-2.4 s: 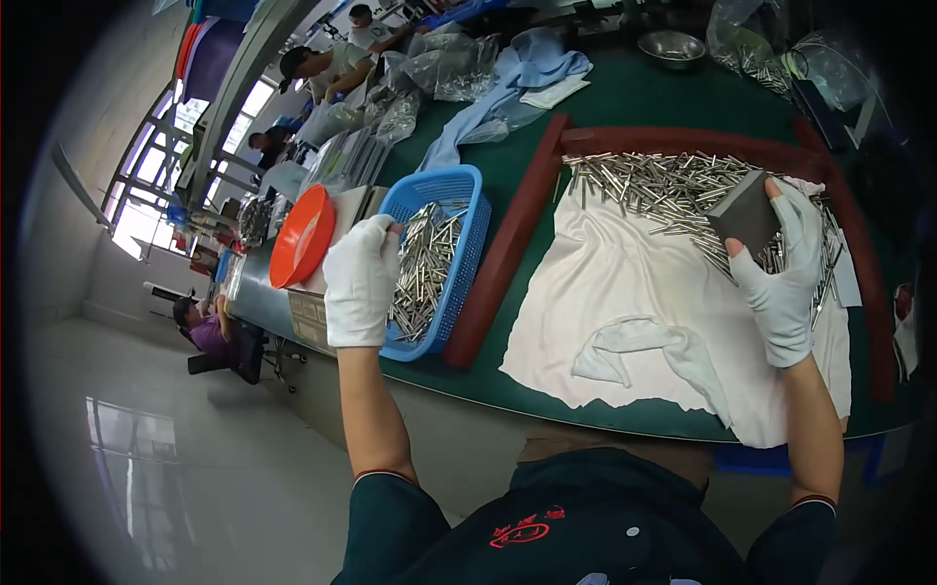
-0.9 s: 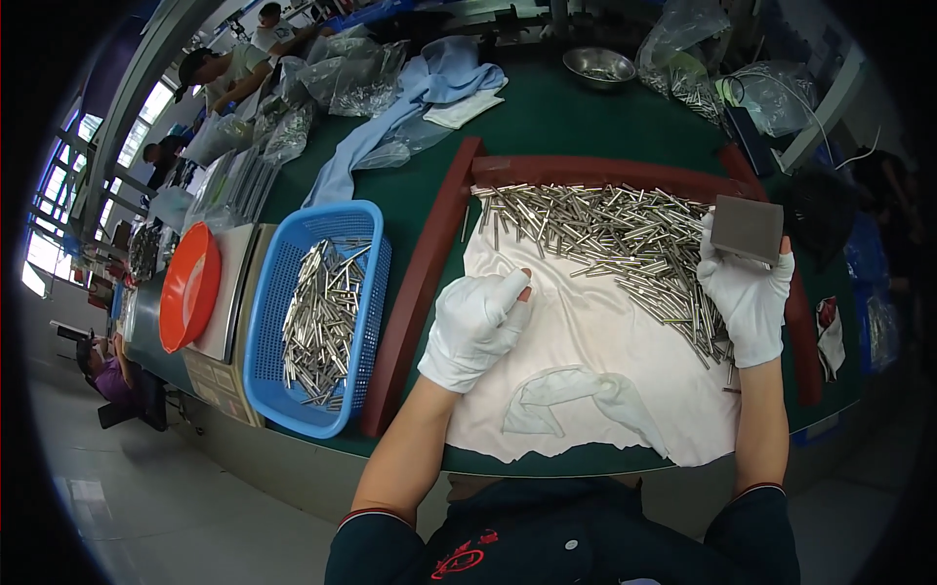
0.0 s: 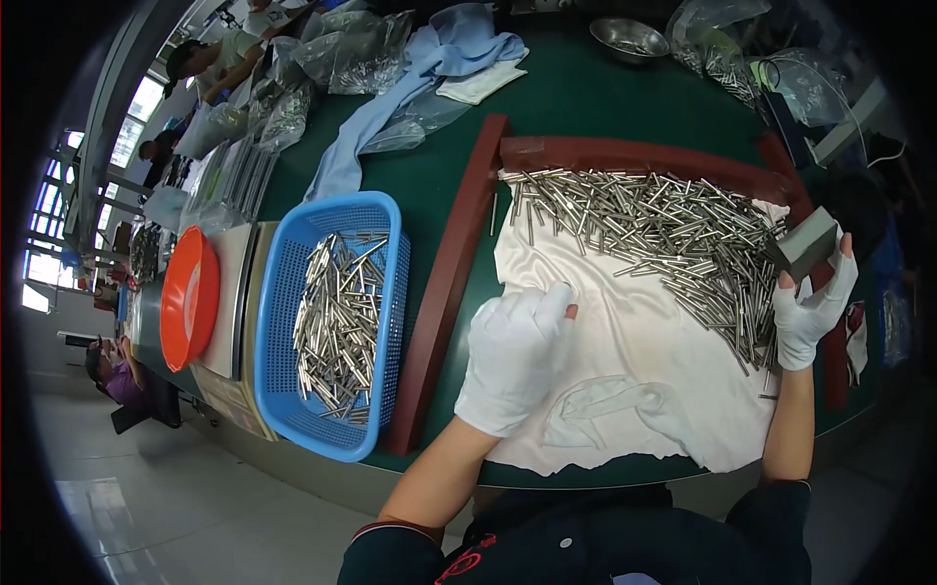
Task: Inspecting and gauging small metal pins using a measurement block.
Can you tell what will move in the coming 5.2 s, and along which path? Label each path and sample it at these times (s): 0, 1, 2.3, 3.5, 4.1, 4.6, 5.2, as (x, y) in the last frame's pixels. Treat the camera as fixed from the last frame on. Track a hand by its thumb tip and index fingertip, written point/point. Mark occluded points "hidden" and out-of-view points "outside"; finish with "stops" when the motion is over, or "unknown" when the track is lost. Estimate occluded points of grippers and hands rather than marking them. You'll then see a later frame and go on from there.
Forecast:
dark gray block: (804, 243) (771, 232) (677, 293) (674, 305) (679, 311) (683, 314) (677, 321)
small metal pin: (493, 214) hidden (625, 317) (637, 330) (645, 342) (648, 344) (650, 358)
left hand: (556, 317)/(564, 296) (487, 203)/(479, 200) (628, 351)/(614, 269) (636, 365)/(629, 290) (642, 375)/(646, 303) (646, 381)/(652, 313) (649, 384)/(654, 318)
right hand: (787, 264)/(844, 234) (744, 251)/(806, 210) (663, 334)/(709, 258) (661, 350)/(697, 270) (659, 355)/(707, 273) (657, 360)/(713, 278) (653, 361)/(712, 279)

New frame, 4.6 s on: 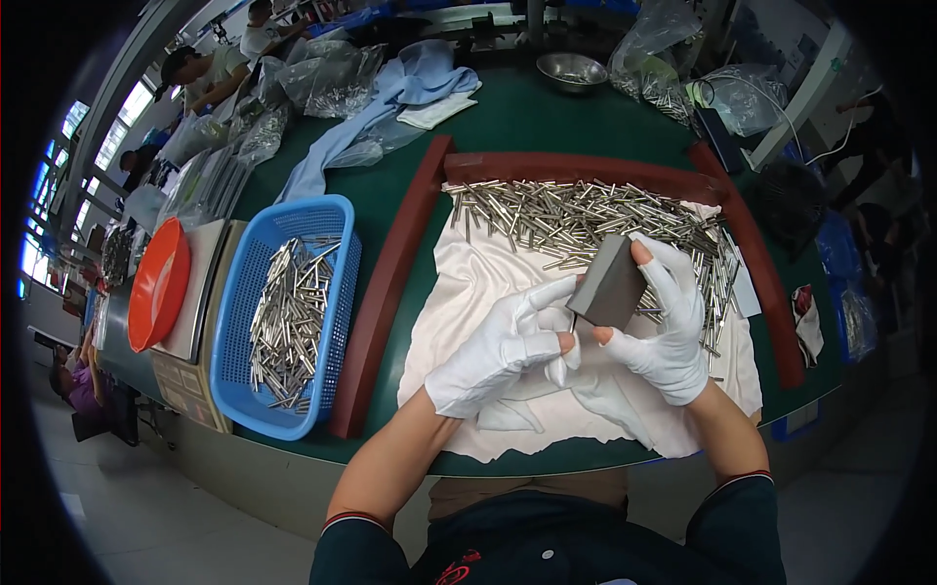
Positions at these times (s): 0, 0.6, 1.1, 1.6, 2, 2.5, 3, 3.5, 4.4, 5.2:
dark gray block: (608, 282) (602, 288) (603, 287) (629, 280) (619, 280) (601, 285) (608, 287) (624, 285) (605, 288) (634, 267)
small metal pin: (575, 310) (579, 325) (576, 321) (547, 285) (567, 297) (572, 309) (578, 321) (562, 289) (579, 325) (566, 294)
left hand: (576, 343)/(582, 294) (580, 348)/(585, 299) (571, 341)/(579, 286) (554, 330)/(555, 259) (568, 338)/(566, 269) (579, 342)/(577, 283) (578, 340)/(574, 275) (562, 330)/(559, 264) (579, 343)/(574, 277) (564, 335)/(559, 266)
right hand: (590, 334)/(628, 243) (585, 334)/(627, 243) (586, 335)/(634, 244) (604, 323)/(655, 246) (601, 323)/(657, 246) (584, 334)/(643, 253) (584, 339)/(650, 262) (599, 324)/(661, 262) (584, 333)/(646, 256) (604, 314)/(671, 235)

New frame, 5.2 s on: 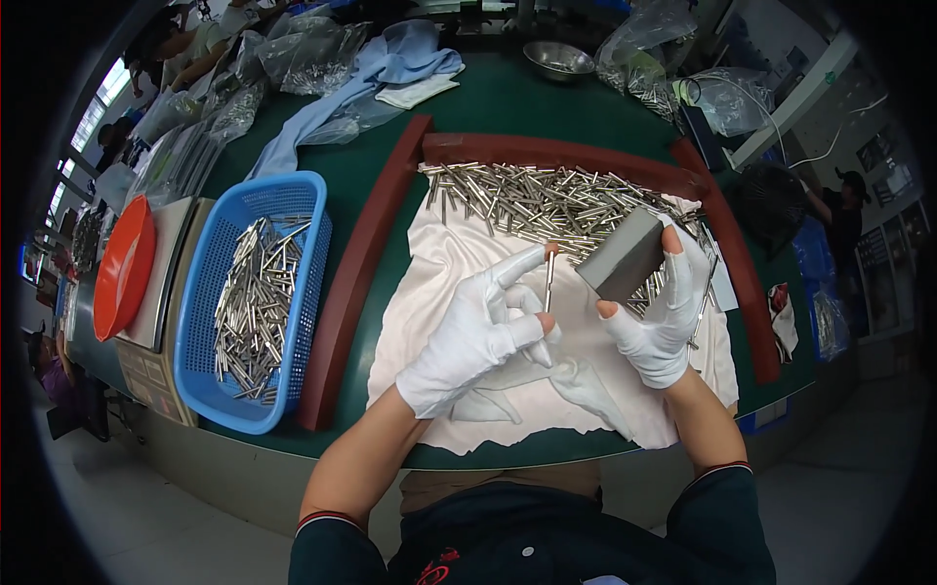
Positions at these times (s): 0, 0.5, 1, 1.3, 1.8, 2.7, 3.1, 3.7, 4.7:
dark gray block: (621, 256) (589, 268) (596, 269) (595, 270) (612, 264) (594, 269) (595, 276) (609, 263) (594, 266)
small metal pin: (549, 281) (556, 298) (562, 301) (563, 307) (544, 273) (556, 282) (561, 286) (545, 273) (563, 306)
left hand: (548, 323)/(541, 252) (555, 327)/(545, 261) (561, 328)/(558, 266) (562, 328)/(552, 264) (546, 312)/(541, 244) (561, 323)/(561, 266) (555, 322)/(553, 261) (547, 311)/(541, 246) (560, 325)/(557, 264)
right hand: (588, 303)/(662, 226) (568, 314)/(634, 232) (571, 317)/(638, 236) (570, 319)/(642, 241) (581, 309)/(653, 233) (566, 320)/(643, 242) (568, 322)/(641, 252) (581, 305)/(652, 242) (565, 320)/(638, 232)

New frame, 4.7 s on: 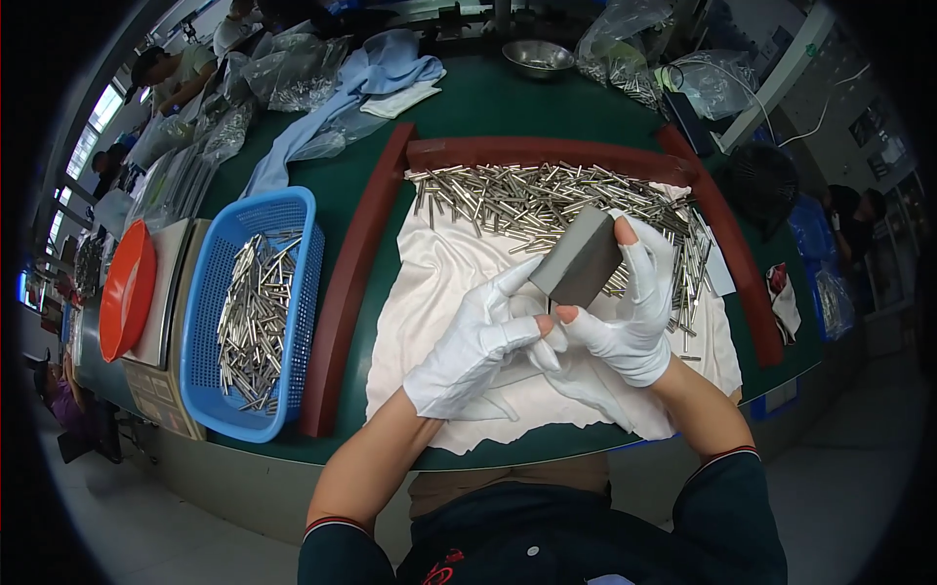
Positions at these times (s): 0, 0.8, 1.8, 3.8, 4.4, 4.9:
dark gray block: (575, 259) (597, 252) (590, 251) (585, 259) (576, 265) (575, 262)
small metal pin: (549, 301) (533, 276) (543, 266) (540, 274) (535, 282) (538, 294)
left hand: (545, 321)/(542, 260) (526, 311)/(536, 251) (535, 308)/(537, 250) (538, 308)/(532, 248) (539, 319)/(530, 254) (542, 326)/(535, 262)
right hand: (553, 315)/(616, 221) (575, 298)/(636, 210) (566, 305)/(614, 215) (566, 305)/(620, 219) (571, 310)/(609, 218) (574, 313)/(595, 219)

